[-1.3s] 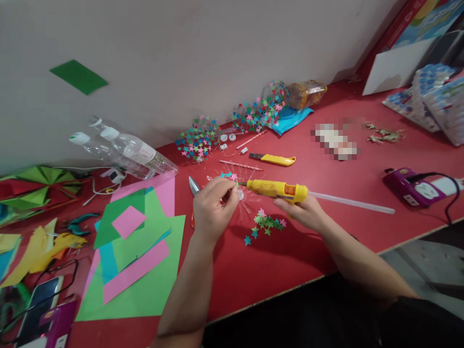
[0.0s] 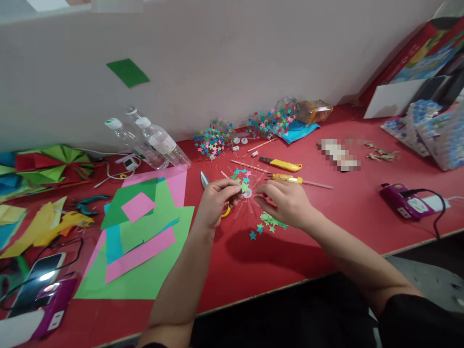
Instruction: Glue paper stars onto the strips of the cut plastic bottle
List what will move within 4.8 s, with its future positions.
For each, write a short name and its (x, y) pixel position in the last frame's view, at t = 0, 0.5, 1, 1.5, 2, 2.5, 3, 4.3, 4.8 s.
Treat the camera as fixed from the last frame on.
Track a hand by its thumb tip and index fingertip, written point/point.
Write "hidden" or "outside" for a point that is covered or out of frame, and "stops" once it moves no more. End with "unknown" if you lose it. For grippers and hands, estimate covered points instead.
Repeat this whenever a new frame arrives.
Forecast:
right hand: (261, 195)/(260, 195) (251, 189)/(246, 191) (253, 185)/(253, 189) (248, 188)/(249, 192) (248, 190)/(246, 191) (248, 192)/(249, 197) (246, 191)/(246, 193) (248, 188)/(249, 191) (250, 184)/(250, 187)

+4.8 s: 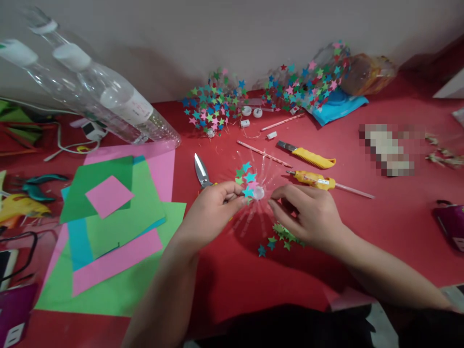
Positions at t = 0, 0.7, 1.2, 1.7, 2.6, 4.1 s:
left hand: (249, 198)/(247, 203) (256, 197)/(254, 204) (258, 200)/(254, 207) (259, 200)/(255, 207) (263, 204)/(259, 210) (259, 203)/(265, 200)
right hand: (274, 201)/(273, 204) (274, 203)/(275, 207) (272, 203)/(273, 207) (272, 204)/(275, 207) (270, 209)/(270, 209) (266, 205)/(269, 206)

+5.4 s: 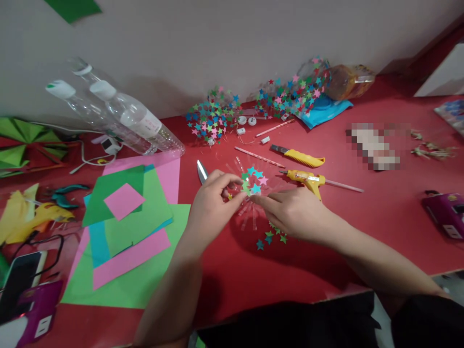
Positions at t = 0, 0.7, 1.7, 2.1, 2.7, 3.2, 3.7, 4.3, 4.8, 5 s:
left hand: (242, 192)/(243, 187) (240, 185)/(241, 176) (232, 200)/(250, 200) (227, 190)/(241, 192) (228, 197)/(236, 195) (233, 209)/(235, 206) (251, 217)/(245, 206) (248, 203)/(245, 208) (275, 200)/(273, 207) (256, 200)/(255, 202)
right hand: (268, 206)/(256, 202) (273, 205)/(263, 201) (272, 205)/(260, 199) (273, 200)/(266, 200) (273, 209)/(264, 208) (280, 212)/(276, 215) (286, 202)/(276, 196) (297, 219)/(296, 221) (282, 228)/(281, 226) (288, 231)/(291, 235)

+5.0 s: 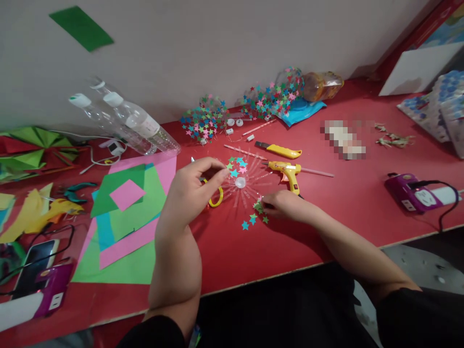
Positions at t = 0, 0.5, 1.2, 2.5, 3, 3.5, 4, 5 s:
light green paper star: hidden (271, 194) (222, 163) (244, 168) (244, 169) (245, 168) (248, 166) (245, 181)
left hand: (228, 173)/(228, 176) (271, 196)/(272, 201) (221, 166)/(223, 167) (241, 170)/(243, 175) (242, 171)/(243, 176) (242, 171)/(244, 176) (243, 170)/(247, 174) (244, 181)/(244, 190)
right hand: (268, 211)/(270, 214) (271, 193)/(275, 195) (289, 178)/(297, 177) (280, 181)/(277, 190) (280, 181)/(283, 192) (279, 181)/(278, 189) (285, 175)/(281, 180) (262, 182)/(259, 183)

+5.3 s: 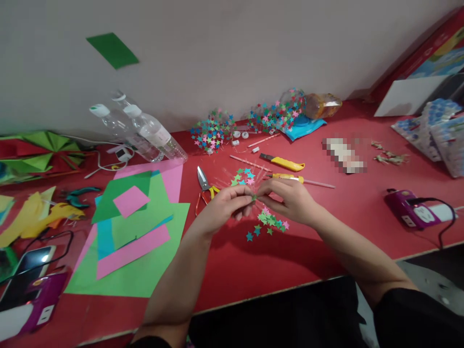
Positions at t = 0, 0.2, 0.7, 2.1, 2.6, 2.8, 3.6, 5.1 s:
light green paper star: (254, 197) (243, 191) hidden hidden (253, 193) (252, 192) (251, 188) (249, 190)
left hand: (252, 197)/(253, 203) (243, 193)/(247, 195) (249, 197)/(255, 190) (253, 199)/(257, 191) (251, 195)/(256, 195) (252, 195)/(254, 198) (249, 190)/(249, 198) (247, 190)/(248, 193)
right hand: (261, 195)/(259, 197) (270, 185)/(267, 188) (261, 190)/(260, 194) (262, 191)/(262, 194) (259, 190)/(257, 191) (257, 190)/(257, 191) (256, 190)/(254, 191) (259, 191)/(258, 194)

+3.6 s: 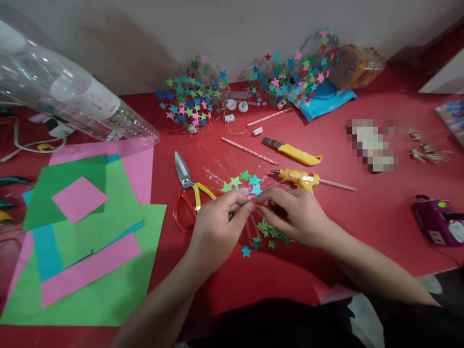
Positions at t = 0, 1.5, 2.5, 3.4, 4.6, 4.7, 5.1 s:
light green paper star: (227, 188) (231, 191) (230, 191) (231, 193) (231, 193) (230, 192) (231, 196)
light green paper star: (254, 200) (250, 203) (251, 212) (247, 217) hidden hidden hidden
left hand: (251, 204)/(249, 212) (248, 206)/(249, 207) (248, 216)/(256, 215) (230, 215)/(235, 203) (217, 215)/(225, 205) stops
right hand: (263, 207)/(258, 206) (270, 215)/(265, 212) (257, 213)/(257, 210) (261, 214)/(258, 205) (251, 219)/(245, 222) (249, 220)/(243, 220) (267, 215)/(259, 208)

